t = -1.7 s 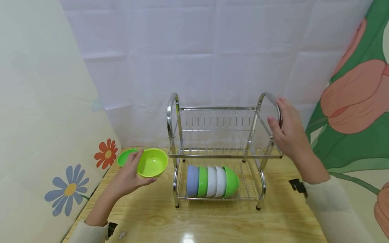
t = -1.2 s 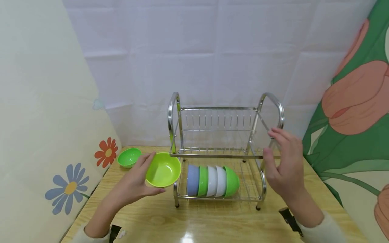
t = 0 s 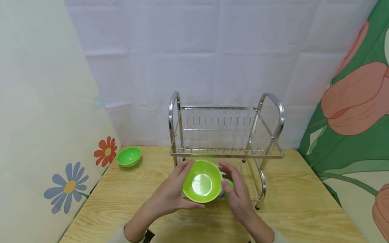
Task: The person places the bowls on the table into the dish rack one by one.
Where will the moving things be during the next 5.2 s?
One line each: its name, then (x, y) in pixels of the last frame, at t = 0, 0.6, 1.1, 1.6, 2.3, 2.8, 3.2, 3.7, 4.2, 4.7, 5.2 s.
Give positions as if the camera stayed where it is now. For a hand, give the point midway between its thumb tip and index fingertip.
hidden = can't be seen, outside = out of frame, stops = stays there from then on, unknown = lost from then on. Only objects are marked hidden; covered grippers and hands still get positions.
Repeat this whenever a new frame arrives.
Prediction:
yellow-green plastic bowl: (202, 182) (216, 183) (223, 186) (225, 188) (236, 186) (246, 182) (251, 181) (251, 181) (247, 182) (244, 182) (243, 182)
left hand: (202, 184) (212, 186) (217, 189) (220, 191) (204, 182) (181, 176) (167, 170) (156, 165) (147, 162) (140, 159) (136, 157)
right hand: (224, 172) (225, 173) (227, 174) (227, 174) (238, 172) (248, 167) (253, 166) (251, 166) (247, 168) (243, 168) (241, 167)

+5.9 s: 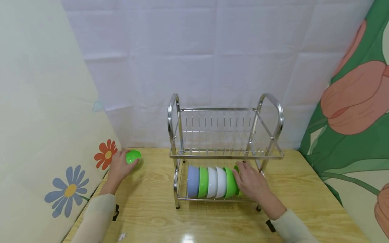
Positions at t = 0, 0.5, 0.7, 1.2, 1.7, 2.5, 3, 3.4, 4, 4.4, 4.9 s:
right hand: (237, 168) (234, 168) (233, 168) (232, 168) (234, 166) (249, 170) (271, 126) (272, 111) (272, 106) stops

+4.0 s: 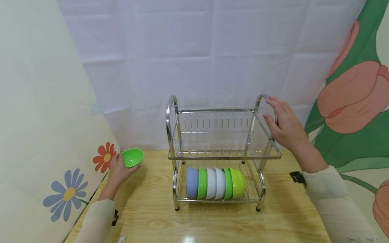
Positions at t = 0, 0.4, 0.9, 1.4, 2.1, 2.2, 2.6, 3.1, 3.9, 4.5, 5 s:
green plastic bowl: (132, 158) (134, 159) (136, 160) (141, 165) (156, 175) (159, 176) (173, 181) (189, 183) (207, 185) (214, 186) (219, 185)
left hand: (129, 160) (132, 160) (135, 162) (142, 168) (156, 177) (159, 179) (174, 184) (190, 186) (208, 189) (214, 189) (220, 188)
right hand: (268, 107) (268, 107) (268, 108) (268, 107) (269, 108) (268, 108) (270, 119) (259, 166) (229, 176) (228, 173) (228, 173)

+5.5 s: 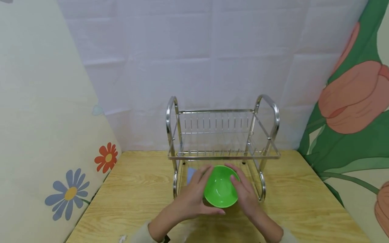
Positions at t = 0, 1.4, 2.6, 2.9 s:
green plastic bowl: (222, 186) (251, 177) hidden hidden
left hand: (220, 190) (162, 146) (179, 106) unknown
right hand: (231, 171) (259, 163) (241, 172) unknown

